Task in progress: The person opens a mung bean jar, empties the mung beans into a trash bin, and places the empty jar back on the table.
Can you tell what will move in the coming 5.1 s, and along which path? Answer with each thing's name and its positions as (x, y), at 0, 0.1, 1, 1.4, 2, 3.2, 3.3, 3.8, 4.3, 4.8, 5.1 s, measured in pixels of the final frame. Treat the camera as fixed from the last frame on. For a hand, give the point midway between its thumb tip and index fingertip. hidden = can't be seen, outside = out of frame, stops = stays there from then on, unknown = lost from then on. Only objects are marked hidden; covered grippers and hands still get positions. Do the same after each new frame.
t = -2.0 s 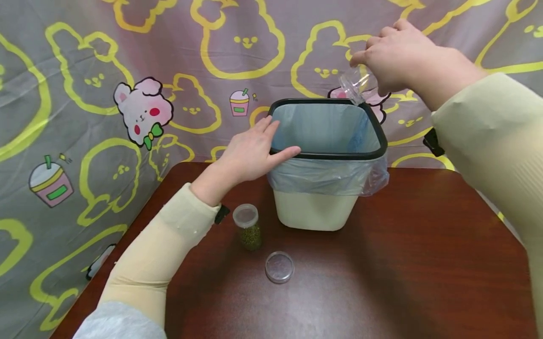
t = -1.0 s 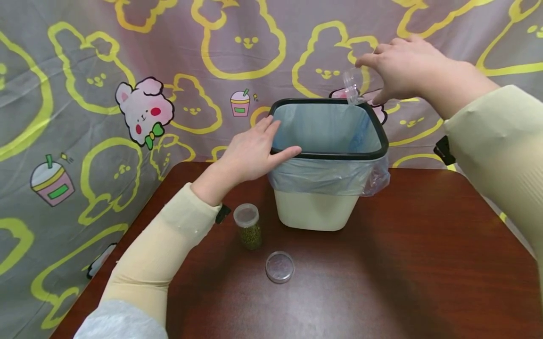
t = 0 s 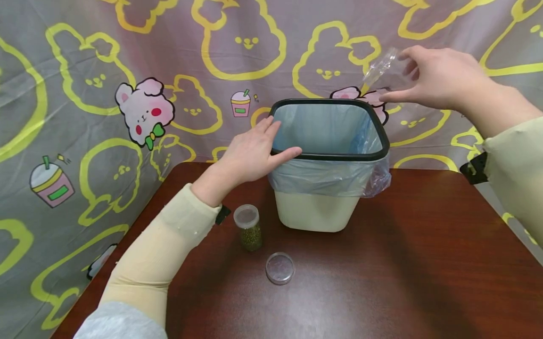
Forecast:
large clear plastic jar: (400, 81) (403, 81) (426, 99) (425, 119) (424, 167) (406, 207) (406, 208) (405, 215) stops
right hand: (394, 76) (398, 74) (423, 89) (420, 109) (425, 156) (408, 204) (407, 206) (406, 213) (407, 215) (406, 213) (410, 210)

